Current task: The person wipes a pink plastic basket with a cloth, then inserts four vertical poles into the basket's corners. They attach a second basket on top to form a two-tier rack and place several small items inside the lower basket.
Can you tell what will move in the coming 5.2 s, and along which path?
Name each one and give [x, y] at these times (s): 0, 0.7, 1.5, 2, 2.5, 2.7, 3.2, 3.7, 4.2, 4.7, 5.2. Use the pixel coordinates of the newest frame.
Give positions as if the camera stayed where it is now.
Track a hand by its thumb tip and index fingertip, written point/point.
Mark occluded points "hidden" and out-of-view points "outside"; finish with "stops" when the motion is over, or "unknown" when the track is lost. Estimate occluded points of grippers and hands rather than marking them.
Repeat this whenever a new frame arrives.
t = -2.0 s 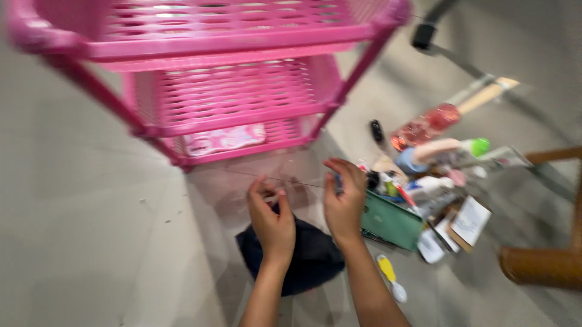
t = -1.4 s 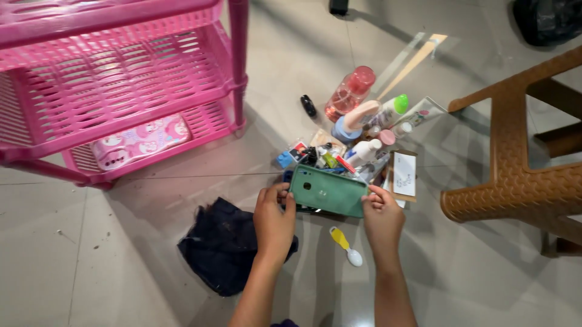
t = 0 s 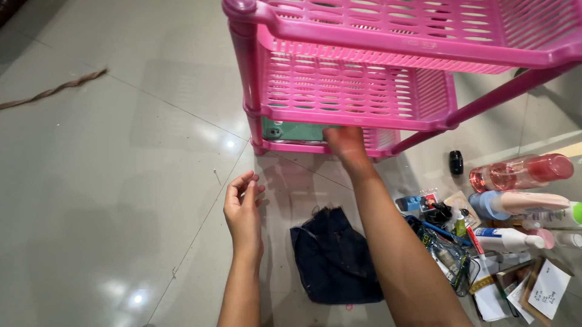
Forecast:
green phone case: [296, 131] [322, 136] stops
clear phone case with black printed design: [446, 260] [446, 260] [439, 259] [400, 230] [319, 140] [297, 132] [289, 133] stops
blue phone case: hidden hidden hidden [442, 251] [442, 251] [442, 251] [442, 251] [423, 254] [407, 260] [382, 228] [312, 149]
left hand: [252, 182]/[253, 172] [304, 189]/[304, 182] [407, 247]/[405, 234] [361, 213]/[352, 200] [282, 205]/[282, 197] [267, 211]/[269, 203] [280, 205]/[283, 198] [397, 235]/[392, 222] [394, 250]/[384, 246] [358, 221]/[351, 216] [279, 168]/[266, 155]
right hand: [324, 129]/[327, 111] [350, 167]/[357, 152] [453, 281]/[463, 272] [420, 239]/[422, 229] [344, 133]/[345, 127] [318, 117]/[320, 115] [327, 133]/[338, 119] [461, 269]/[478, 262] [442, 284]/[446, 289] [418, 252]/[421, 252] [352, 164]/[356, 152]

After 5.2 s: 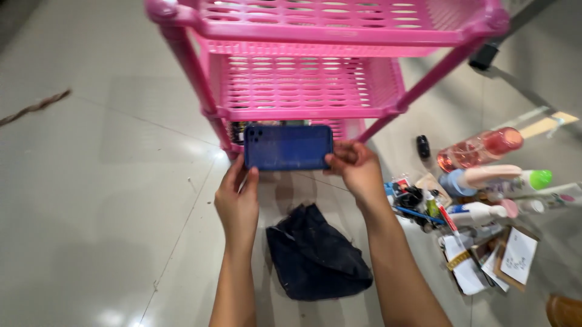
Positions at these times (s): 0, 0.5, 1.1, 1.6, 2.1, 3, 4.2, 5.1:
blue phone case: [288, 147] [303, 175] [312, 229] [316, 210] [325, 206] stops
black phone case: hidden hidden [331, 198] [360, 180] [291, 206] [300, 220] [319, 238] [302, 213]
dark navy cloth: [316, 255] [316, 255] [316, 255] [316, 255] [316, 255] [288, 265] [337, 213] [341, 261]
left hand: [255, 169]/[242, 157] [262, 195]/[257, 183] [276, 230]/[287, 223] [283, 207]/[280, 197] [274, 189]/[294, 185] [272, 202]/[313, 193] [292, 200]/[327, 197] [256, 208]/[299, 179]
right hand: [328, 158]/[332, 146] [342, 186]/[342, 169] [364, 218]/[364, 208] [396, 203]/[392, 199] [317, 258]/[322, 242] [313, 278]/[296, 264] [349, 238]/[354, 221] [339, 226]/[348, 222]

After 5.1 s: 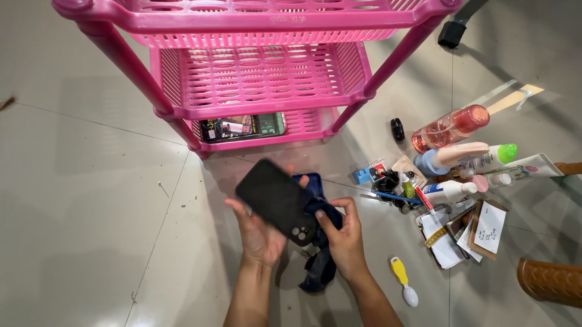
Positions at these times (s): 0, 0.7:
black phone case: [277, 201] [262, 207]
left hand: [225, 201]/[271, 166] [216, 188]/[266, 165]
right hand: [318, 210]/[326, 206] [302, 252]/[290, 243]

